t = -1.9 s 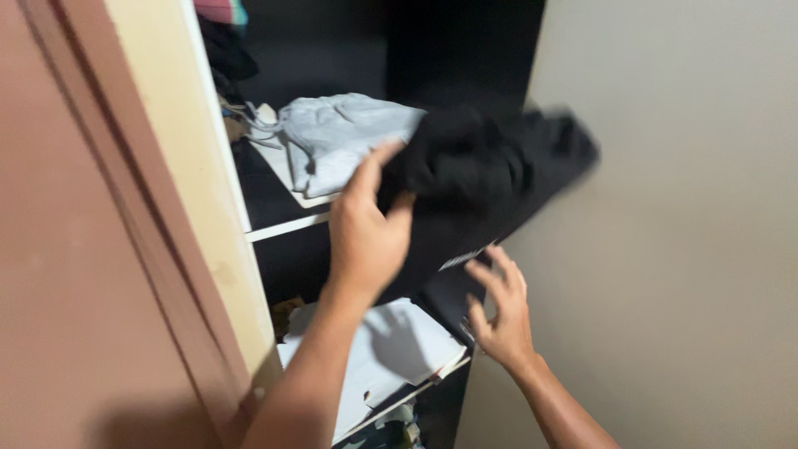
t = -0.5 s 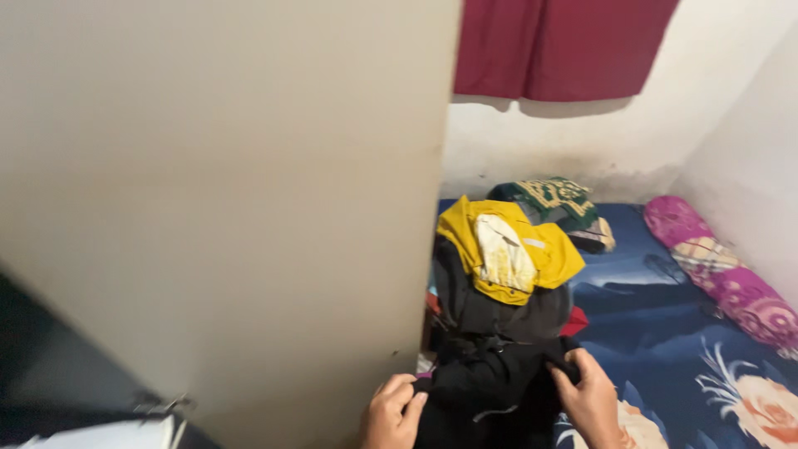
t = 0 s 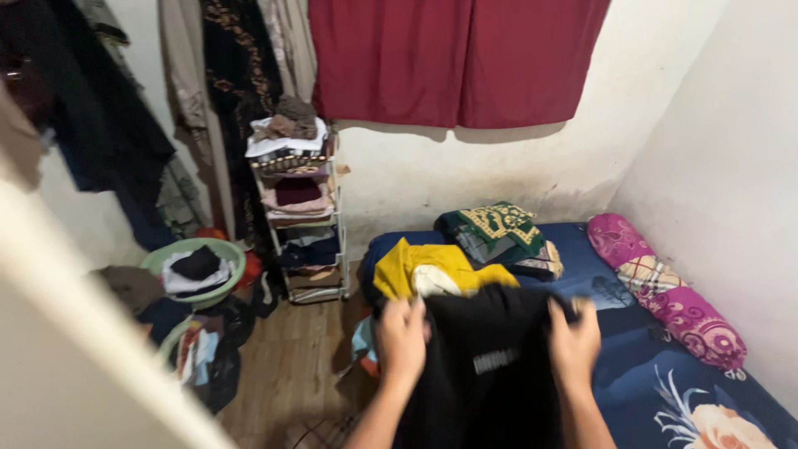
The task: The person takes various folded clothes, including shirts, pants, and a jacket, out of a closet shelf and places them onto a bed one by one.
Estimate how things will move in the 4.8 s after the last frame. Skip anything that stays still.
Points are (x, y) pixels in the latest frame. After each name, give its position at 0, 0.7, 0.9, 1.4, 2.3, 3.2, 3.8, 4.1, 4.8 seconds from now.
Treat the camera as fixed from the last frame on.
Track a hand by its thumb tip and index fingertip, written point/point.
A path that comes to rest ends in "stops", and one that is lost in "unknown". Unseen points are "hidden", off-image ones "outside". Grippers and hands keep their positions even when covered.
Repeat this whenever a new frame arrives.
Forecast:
black sweatshirt: (486, 368) (468, 310) stops
left hand: (419, 304)/(414, 322) (430, 326)/(422, 308) (451, 351)/(442, 323) outside unknown
right hand: (554, 303)/(565, 308) (458, 339)/(456, 325) (474, 340)/(470, 322) (411, 438)/(402, 400) unknown

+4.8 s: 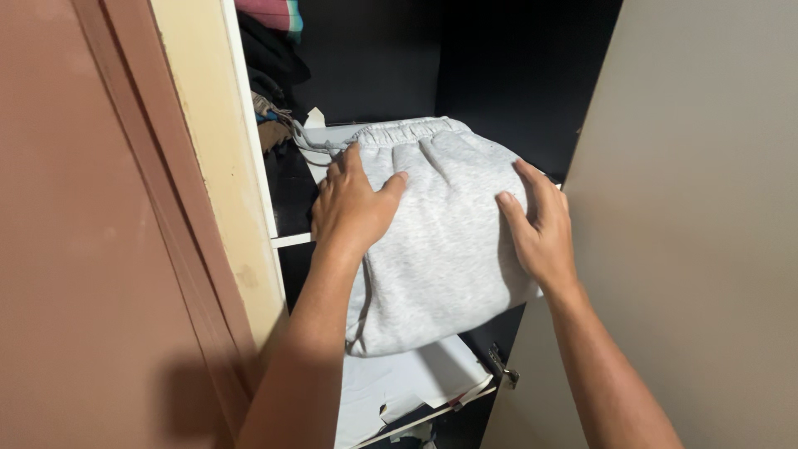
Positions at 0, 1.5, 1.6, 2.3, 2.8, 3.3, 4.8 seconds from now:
light gray sweatpants: (436, 237) outside outside outside outside outside outside
left hand: (404, 180)/(349, 145) (565, 415)/(559, 381) (593, 432)/(587, 396) outside outside outside outside
right hand: (501, 197)/(519, 163) outside outside outside outside outside outside

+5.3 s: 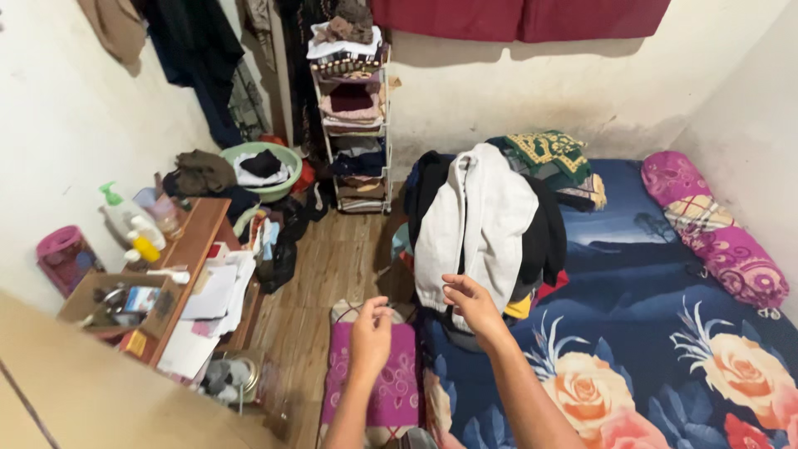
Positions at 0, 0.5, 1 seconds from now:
left hand: (386, 312)/(384, 300) (364, 342)/(364, 331) (413, 301)/(413, 293)
right hand: (446, 290)/(443, 281) (452, 314)/(448, 306) (477, 294)/(475, 287)

